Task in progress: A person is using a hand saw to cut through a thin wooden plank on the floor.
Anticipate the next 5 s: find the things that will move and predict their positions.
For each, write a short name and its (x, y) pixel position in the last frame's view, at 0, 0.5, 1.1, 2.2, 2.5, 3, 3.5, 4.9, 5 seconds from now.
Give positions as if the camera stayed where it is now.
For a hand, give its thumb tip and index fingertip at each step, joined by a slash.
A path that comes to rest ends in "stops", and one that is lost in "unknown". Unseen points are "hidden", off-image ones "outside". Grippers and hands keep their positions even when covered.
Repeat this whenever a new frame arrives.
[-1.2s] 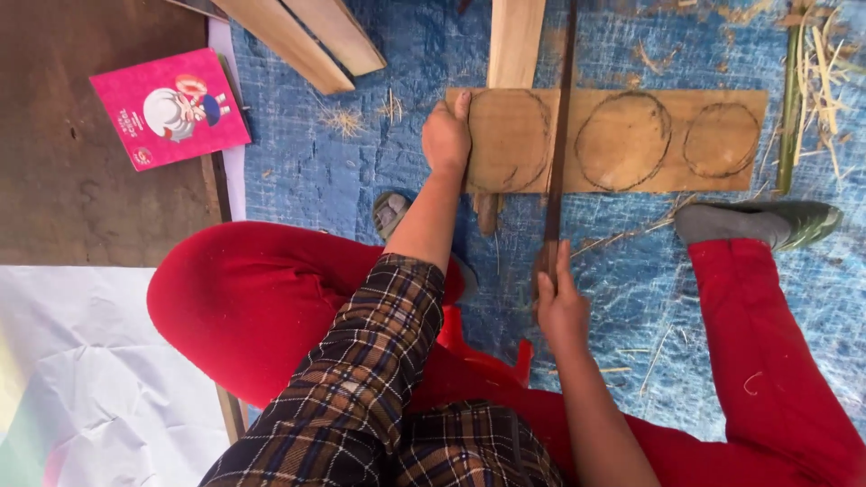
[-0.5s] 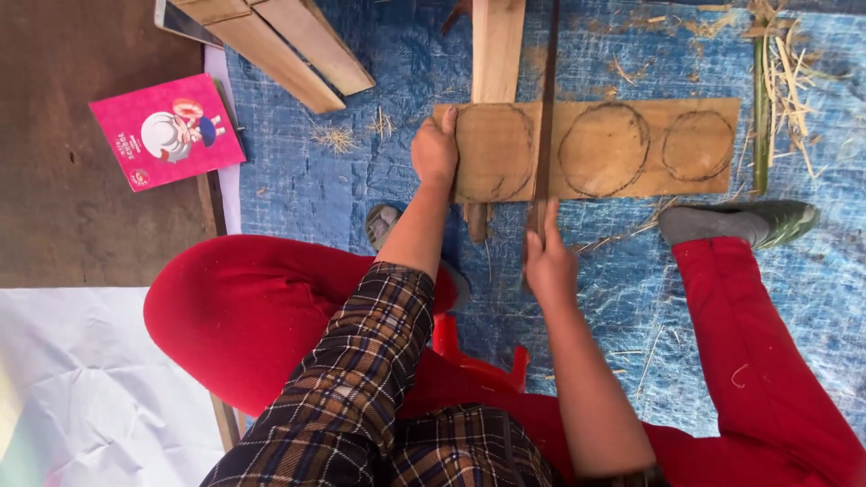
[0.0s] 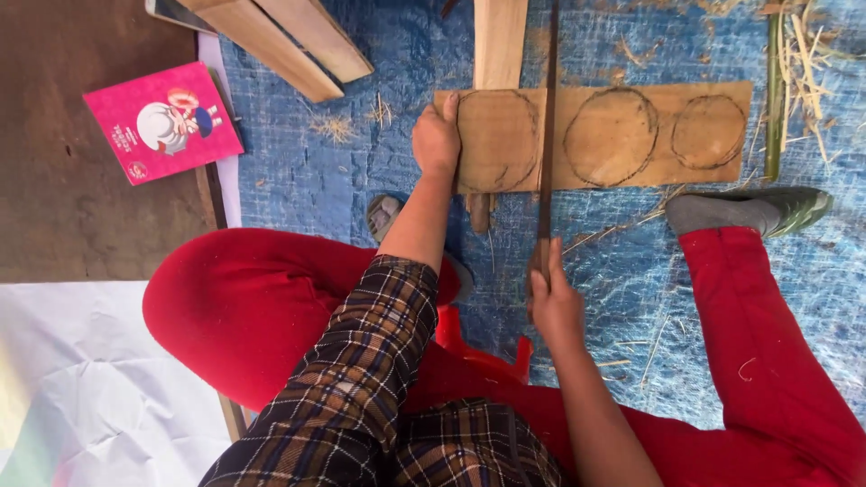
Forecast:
hand saw with wooden handle: (547, 168) (548, 190) (547, 197) (549, 133) (545, 215) (543, 174) (546, 128) (569, 222) (568, 222)
left hand: (454, 96)/(438, 111) (456, 97)/(437, 110) (483, 189)/(499, 122) (479, 196)/(502, 120) (478, 184)/(499, 117) (480, 182)/(499, 119) (485, 167)/(500, 117) (483, 173)/(503, 116) (483, 175)/(505, 118)
right hand: (533, 271)/(555, 235) (537, 283)/(557, 247) (540, 296)/(562, 258) (537, 240)/(559, 204) (538, 310)/(557, 273) (531, 272)/(553, 234) (536, 234)/(558, 195) (570, 331)/(596, 282) (568, 333)/(594, 283)

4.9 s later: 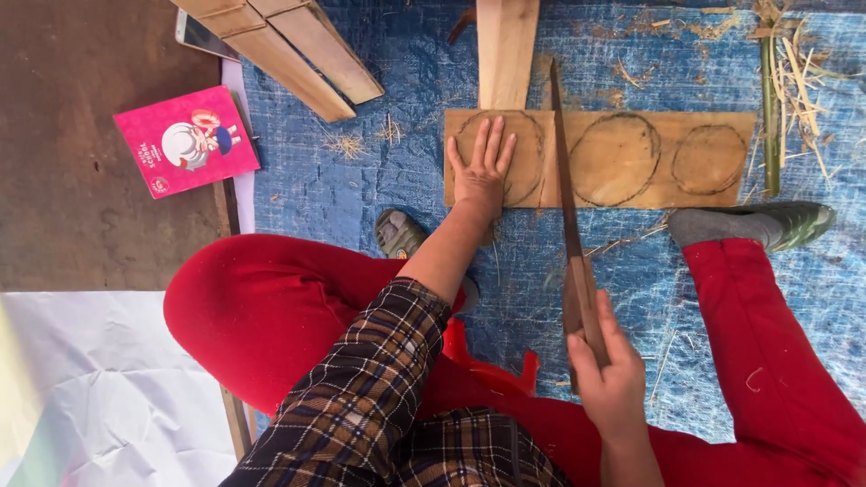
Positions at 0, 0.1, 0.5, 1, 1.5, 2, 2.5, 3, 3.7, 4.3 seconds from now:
hand saw with wooden handle: (572, 233) (571, 232) (591, 203) (629, 255) (658, 244) (632, 236) (622, 227) (588, 238) (542, 211) (535, 188)
thin wooden plank with three circles drawn on one side: (598, 160) (597, 162) (597, 159) (603, 155) (639, 130) (647, 93) (617, 90) (595, 127) (587, 132) (584, 125)
left hand: (491, 188)/(510, 133) (491, 190)/(512, 135) (490, 175)/(510, 132) (496, 199)/(509, 136) (519, 128)/(517, 133) (508, 68)/(506, 76) (525, 42)/(493, 46) (502, 78)/(474, 65) (493, 148)/(475, 96) (477, 140)/(490, 112)
right hand: (574, 341)/(600, 292) (572, 344)/(598, 293) (587, 333)/(621, 286) (617, 380)/(655, 340) (628, 382)/(666, 343) (613, 382)/(646, 341) (605, 379)/(636, 339) (581, 382)/(605, 340) (536, 331)/(568, 289) (525, 285)/(546, 249)

